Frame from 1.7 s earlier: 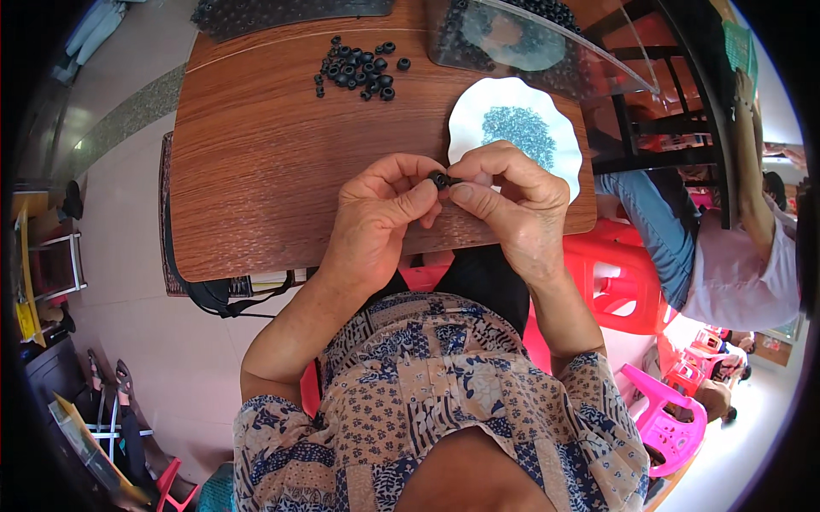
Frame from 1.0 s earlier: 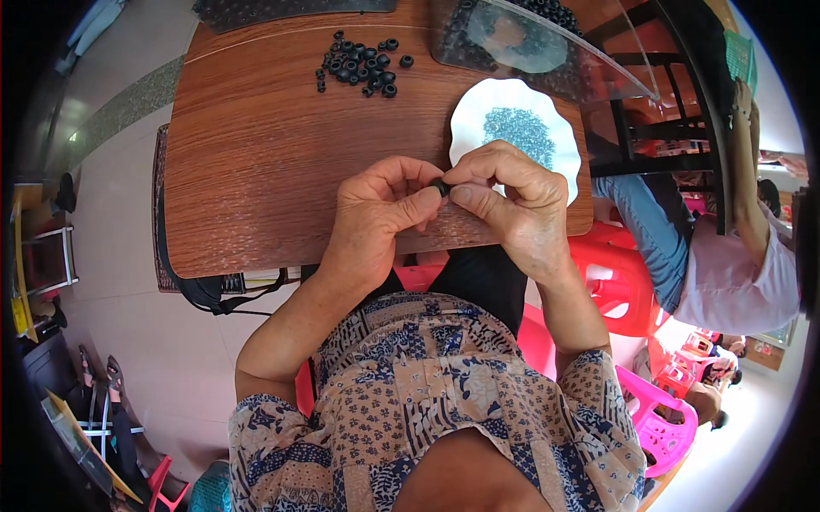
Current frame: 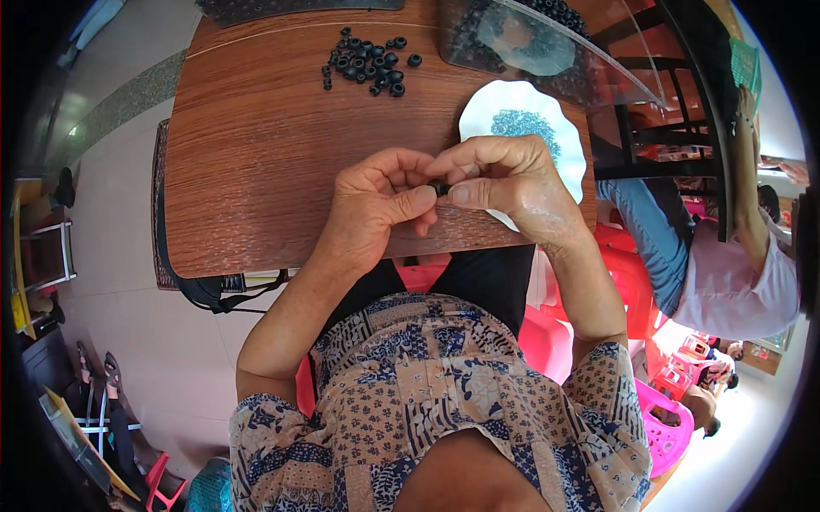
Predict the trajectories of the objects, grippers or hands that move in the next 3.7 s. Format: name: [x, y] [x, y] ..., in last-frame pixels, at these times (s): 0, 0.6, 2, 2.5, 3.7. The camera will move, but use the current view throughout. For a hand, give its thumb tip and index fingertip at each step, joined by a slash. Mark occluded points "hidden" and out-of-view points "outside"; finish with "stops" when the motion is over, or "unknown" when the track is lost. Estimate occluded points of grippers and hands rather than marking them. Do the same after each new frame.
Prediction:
left hand: [435, 189]/[436, 164] [433, 200]/[431, 145] outside [329, 85]/[342, 64] [451, 197]/[452, 172]
right hand: [454, 201]/[438, 174] [448, 214]/[427, 198] [490, 227]/[488, 224] [497, 232]/[495, 230] [468, 192]/[466, 174]

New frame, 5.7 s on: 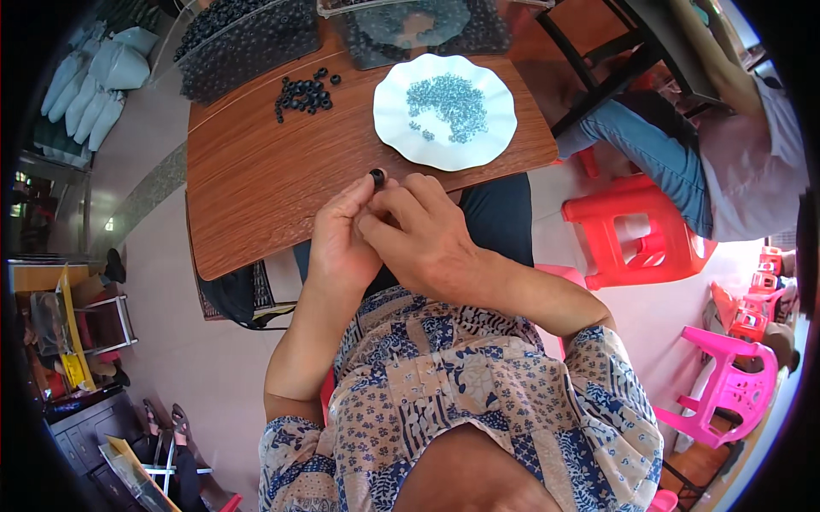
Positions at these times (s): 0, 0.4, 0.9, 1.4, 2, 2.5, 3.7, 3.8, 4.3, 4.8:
black round bead: [377, 177] [353, 163] [353, 161] [354, 162] [355, 163] [371, 163] [370, 177] [370, 176] [350, 149] [337, 155]
left hand: [364, 181]/[378, 177] [339, 163]/[351, 164] [340, 162]/[354, 162] [340, 163]/[354, 162] [344, 164]/[356, 162] [360, 163]/[371, 159] [371, 177]/[375, 173] [371, 178]/[375, 174] [338, 155]/[351, 148] [325, 159]/[345, 151]
right hand: [388, 228]/[375, 219] [447, 131]/[439, 125] [443, 121]/[427, 111] [455, 113]/[446, 105] [443, 116]/[438, 112] [412, 146]/[413, 136] [376, 178]/[387, 169] [374, 179]/[387, 172] [397, 155]/[392, 144] [370, 188]/[356, 173]

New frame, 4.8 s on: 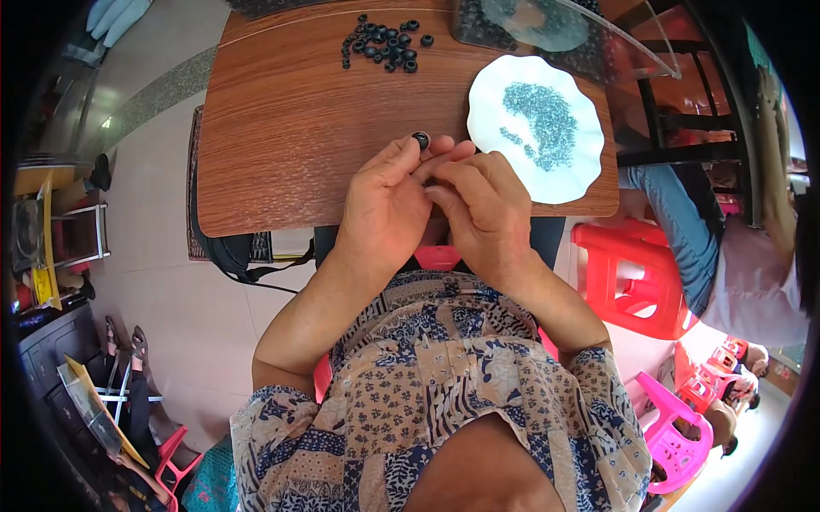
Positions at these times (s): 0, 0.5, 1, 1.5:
black round bead: [420, 140] [432, 144] [452, 161] [466, 171]
small black plug: hidden [468, 178] [489, 175] [485, 176]
left hand: [402, 139]/[432, 139] [419, 144]/[436, 140] [441, 160]/[455, 155] [455, 172]/[465, 161]
right hand: [445, 190]/[439, 171] [470, 189]/[463, 166] [489, 187]/[486, 165] [488, 188]/[490, 164]

